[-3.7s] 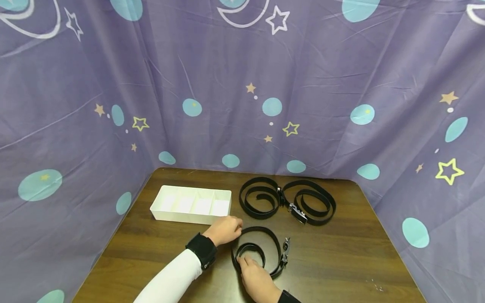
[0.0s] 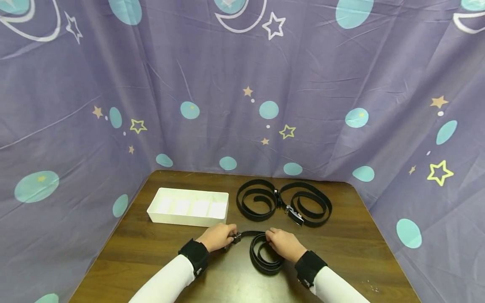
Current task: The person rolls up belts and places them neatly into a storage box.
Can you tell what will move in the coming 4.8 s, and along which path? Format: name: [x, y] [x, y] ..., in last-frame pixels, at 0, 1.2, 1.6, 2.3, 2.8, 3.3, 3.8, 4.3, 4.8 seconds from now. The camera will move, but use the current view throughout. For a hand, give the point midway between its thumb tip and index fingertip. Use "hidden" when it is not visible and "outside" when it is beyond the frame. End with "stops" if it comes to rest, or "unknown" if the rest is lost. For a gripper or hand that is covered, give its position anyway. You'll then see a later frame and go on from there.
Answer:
black belt with silver buckle: [265, 252] [257, 250] [259, 247] [254, 249] [253, 249] [264, 259] [261, 261] stops
left hand: [239, 239] [257, 249] [253, 241] [247, 244] [245, 246] [258, 259] [257, 260] [263, 237] [264, 238]
right hand: [274, 245] [270, 245] [250, 270] [261, 289] [295, 268] [278, 242] [267, 248] stops

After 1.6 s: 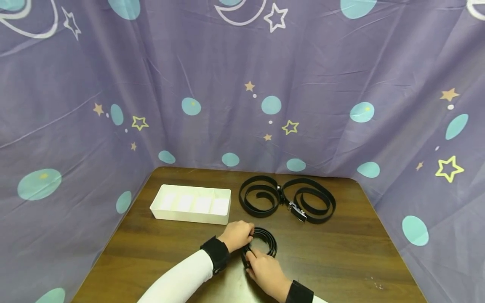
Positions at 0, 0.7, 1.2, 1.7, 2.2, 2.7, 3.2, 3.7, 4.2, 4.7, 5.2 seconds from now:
black belt with silver buckle: [261, 245] [256, 246] [255, 246] [266, 257] [263, 259] [263, 259] [261, 259] [260, 261] [277, 242] [262, 242] [261, 248]
left hand: [256, 239] [249, 241] [248, 243] [260, 256] [259, 257] [265, 234] [267, 235] [265, 238] [238, 238] [252, 269] [264, 259]
right hand: [252, 267] [263, 286] [297, 265] [280, 239] [269, 245] [267, 248] [267, 247] [265, 251] [285, 237] [272, 235] [268, 245]

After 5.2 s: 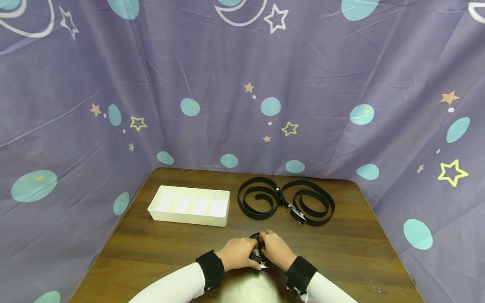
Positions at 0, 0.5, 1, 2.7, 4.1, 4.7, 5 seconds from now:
black belt with silver buckle: [260, 251] [261, 247] [259, 248] [247, 241] [262, 258] stops
left hand: [263, 262] [260, 264] [257, 256] [251, 237] [265, 257] [266, 250] [270, 249]
right hand: [267, 248] [260, 268] [264, 272] unknown

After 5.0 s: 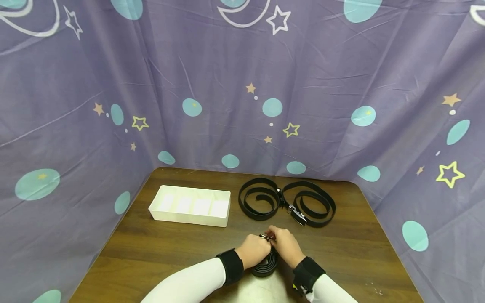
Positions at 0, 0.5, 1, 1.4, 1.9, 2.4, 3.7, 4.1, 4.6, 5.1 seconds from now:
black belt with silver buckle: [265, 262] [265, 262] [242, 254] [245, 268] [258, 266] [260, 267] [261, 264] [260, 263] [258, 260] [258, 252]
left hand: [270, 250] [266, 254] [242, 248] [249, 264] [262, 263] [261, 259] [260, 254] [259, 254] [254, 241] [245, 243]
right hand: [273, 240] [278, 245] [303, 256] [302, 246] [255, 236] [259, 234] [265, 253] [261, 254] [258, 252] [264, 246]

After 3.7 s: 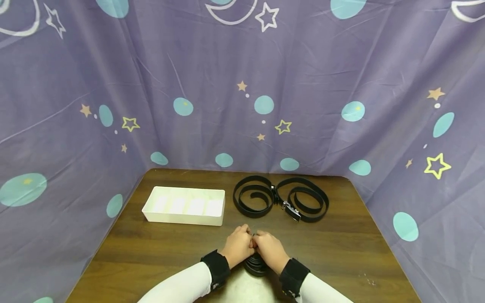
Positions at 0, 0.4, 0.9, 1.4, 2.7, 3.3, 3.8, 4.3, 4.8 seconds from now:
black belt with silver buckle: [256, 261] [255, 260] [254, 257] [253, 249] [257, 245] stops
left hand: [255, 251] [254, 251] [249, 239] [240, 241] [263, 269] [264, 259] [264, 259] [261, 250] [260, 250]
right hand: [260, 250] [256, 251] [253, 249] [259, 244] [267, 243] [268, 246] [269, 267] stops

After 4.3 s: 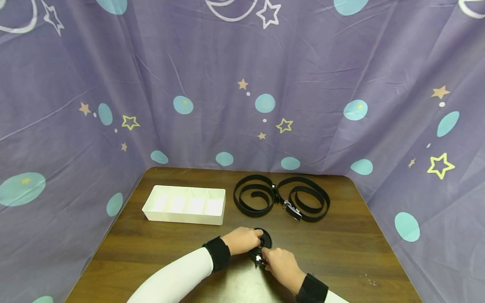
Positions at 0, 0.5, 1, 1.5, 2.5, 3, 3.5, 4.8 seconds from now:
black belt with silver buckle: [261, 245] [259, 246] [256, 245] [256, 245] [263, 255] [263, 254] [262, 252] [255, 254]
left hand: [261, 249] [260, 249] [260, 246] [260, 245] [266, 259] [267, 256] [269, 243] [255, 242]
right hand: [270, 267] [268, 264] [265, 282] [278, 284] [285, 247] [273, 236] [269, 246] [264, 257]

